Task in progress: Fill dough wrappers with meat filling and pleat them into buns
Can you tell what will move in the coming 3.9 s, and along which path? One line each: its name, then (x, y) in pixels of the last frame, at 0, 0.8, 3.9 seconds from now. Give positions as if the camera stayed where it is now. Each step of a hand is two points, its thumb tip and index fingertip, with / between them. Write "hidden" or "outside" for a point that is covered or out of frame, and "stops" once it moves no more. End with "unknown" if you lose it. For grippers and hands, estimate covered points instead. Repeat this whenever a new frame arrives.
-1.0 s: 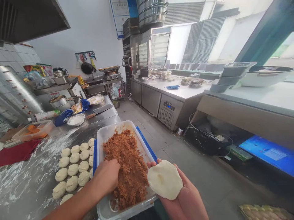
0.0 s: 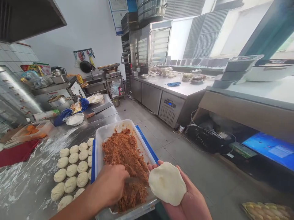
metal filling spatula: (132, 181) (147, 184) (120, 167)
round dough wrapper: (167, 183) (190, 194) (160, 184)
left hand: (122, 176)/(124, 182) (140, 192)/(141, 195) (109, 180)/(116, 169)
right hand: (171, 167)/(159, 161) (190, 181)/(181, 168) (163, 168)/(155, 158)

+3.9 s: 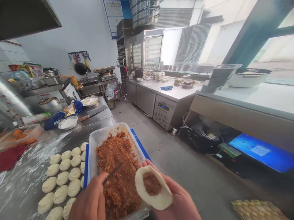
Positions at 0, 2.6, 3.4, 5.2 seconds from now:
round dough wrapper: (153, 187) (154, 183) (157, 176) (139, 181)
left hand: (101, 186)/(109, 175) (105, 185)/(117, 171) (109, 170)/(112, 173) unknown
right hand: (156, 171)/(148, 161) (157, 165)/(149, 158) (165, 162)/(152, 156) (151, 164)/(139, 161)

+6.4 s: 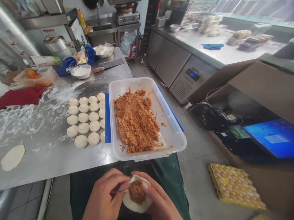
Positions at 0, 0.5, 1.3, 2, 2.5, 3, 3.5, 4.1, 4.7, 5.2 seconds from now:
metal filling spatula: hidden (122, 195) (137, 208) (130, 195) (137, 208) (141, 205) (133, 198) (139, 203) (141, 207) (139, 209)
round dough wrapper: (137, 194) (134, 194) (136, 189) (136, 188) (136, 189) (136, 194) (138, 186) (136, 185) stops
left hand: (127, 183)/(132, 181) (125, 183)/(132, 179) (120, 190)/(134, 182) (124, 180)/(132, 172) (123, 185)/(134, 178) (125, 189)/(136, 180) (125, 181)/(133, 173) (123, 185)/(135, 174) (123, 188)/(135, 177) (124, 186)/(135, 177)
right hand: (142, 179)/(132, 175) (132, 189)/(126, 185) (131, 188)/(128, 189) (133, 182)/(128, 179) (130, 181)/(129, 184) (132, 189)/(131, 191) (136, 183)/(128, 175) (131, 178)/(129, 182) (131, 183)/(129, 184) (132, 180)/(129, 181)

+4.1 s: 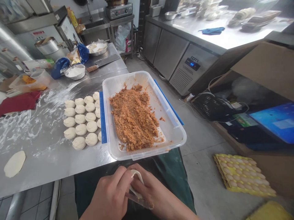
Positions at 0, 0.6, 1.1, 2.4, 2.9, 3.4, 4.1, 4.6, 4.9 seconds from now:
metal filling spatula: (141, 201) (142, 205) (141, 207) (141, 205) (140, 204) (138, 199) (136, 206) (132, 209) (129, 210)
left hand: (124, 184)/(135, 172) (124, 186)/(135, 175) (124, 185)/(135, 175) (125, 182)/(135, 171) (124, 183)/(135, 172) (122, 182)/(134, 168) (119, 184)/(131, 172) (117, 185)/(130, 174) (116, 187)/(129, 174)
right hand: (131, 176)/(129, 181) (132, 181)/(130, 183) (132, 179)/(129, 180) (136, 159)/(128, 175) (135, 159)/(126, 171) (133, 158)/(126, 175) (132, 159)/(123, 174) stops

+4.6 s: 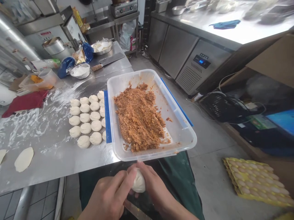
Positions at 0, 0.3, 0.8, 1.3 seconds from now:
metal filling spatula: (137, 212) (134, 212) (127, 216) (128, 217)
left hand: (122, 186)/(135, 175) (121, 187)/(134, 175) (120, 192)/(134, 180) (121, 194)/(136, 184)

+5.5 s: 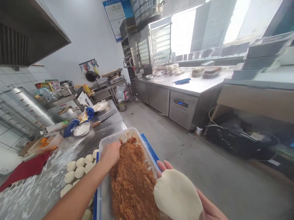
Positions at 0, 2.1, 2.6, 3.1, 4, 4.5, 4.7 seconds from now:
metal filling spatula: hidden hidden hidden (120, 195) (124, 193) (126, 192) hidden
round dough wrapper: hidden (144, 201) (141, 203) (149, 202) (159, 189) stops

